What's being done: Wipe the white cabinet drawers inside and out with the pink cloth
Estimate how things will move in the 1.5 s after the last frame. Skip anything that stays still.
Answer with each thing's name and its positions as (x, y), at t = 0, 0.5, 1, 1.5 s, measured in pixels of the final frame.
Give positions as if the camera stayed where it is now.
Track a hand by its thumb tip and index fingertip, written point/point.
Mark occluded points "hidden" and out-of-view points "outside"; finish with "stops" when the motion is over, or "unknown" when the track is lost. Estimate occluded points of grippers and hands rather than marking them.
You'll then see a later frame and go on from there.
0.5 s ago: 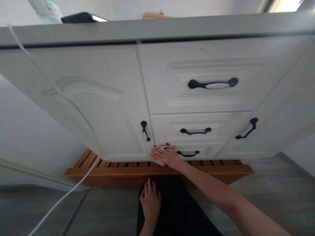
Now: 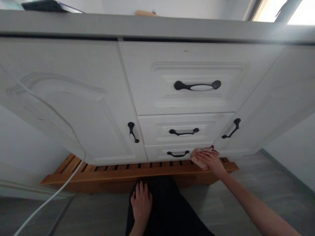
pink cloth: (203, 158) (159, 150) (157, 162) (197, 160)
right hand: (203, 163)/(195, 157) (161, 157)/(153, 153) (158, 168)/(153, 168) (198, 167)/(191, 165)

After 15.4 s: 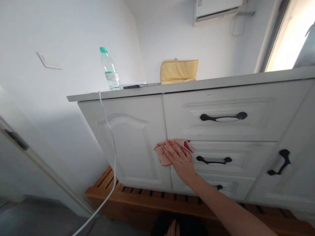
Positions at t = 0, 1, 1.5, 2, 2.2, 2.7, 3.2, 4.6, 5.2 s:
pink cloth: (171, 151) (250, 171) (229, 161) (178, 146) (174, 150) (178, 171) (215, 177) hidden hidden
white drawer with black handle: (213, 186) (213, 186) (213, 186) (213, 186) (213, 186) (213, 186) (213, 186) (229, 215) (236, 221)
right hand: (172, 156)/(163, 147) (250, 174)/(243, 167) (236, 167)/(225, 154) (180, 149)/(171, 143) (175, 154)/(167, 148) (174, 175)/(169, 172) (219, 178)/(209, 175) unknown

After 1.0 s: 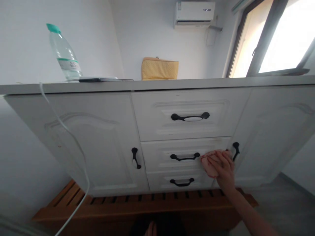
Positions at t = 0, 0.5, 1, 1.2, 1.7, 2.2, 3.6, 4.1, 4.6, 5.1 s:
pink cloth: (213, 163) (197, 156) (150, 147) (148, 151) (153, 172) (187, 172) hidden hidden hidden outside
white drawer with black handle: (182, 181) (182, 181) (182, 181) (182, 181) (182, 181) (182, 181) (193, 206) (199, 210) (198, 206) (202, 221)
right hand: (214, 165)/(209, 160) (202, 161)/(194, 150) (152, 150)/(143, 144) (149, 155)/(140, 150) (148, 177)/(144, 174) (190, 172)/(181, 171) unknown

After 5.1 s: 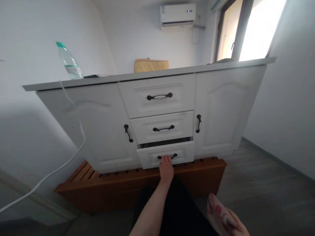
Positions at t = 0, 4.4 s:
pink cloth: (219, 213) (148, 149)
white drawer with black handle: (167, 155) (155, 158)
left hand: (169, 163)/(170, 155) (178, 198)/(178, 195)
right hand: (224, 218)/(221, 207) (146, 147)/(143, 145)

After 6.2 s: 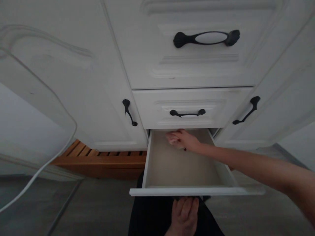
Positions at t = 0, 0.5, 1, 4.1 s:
pink cloth: (175, 139) (157, 167) (173, 135) hidden
white drawer with black handle: (187, 172) (187, 178) (186, 176) (183, 154)
left hand: (192, 207)/(196, 201) (195, 203)/(197, 204) (193, 207)/(198, 203) (181, 174)/(188, 161)
right hand: (176, 141)/(170, 136) (159, 167)/(153, 162) (173, 139)/(169, 134) unknown

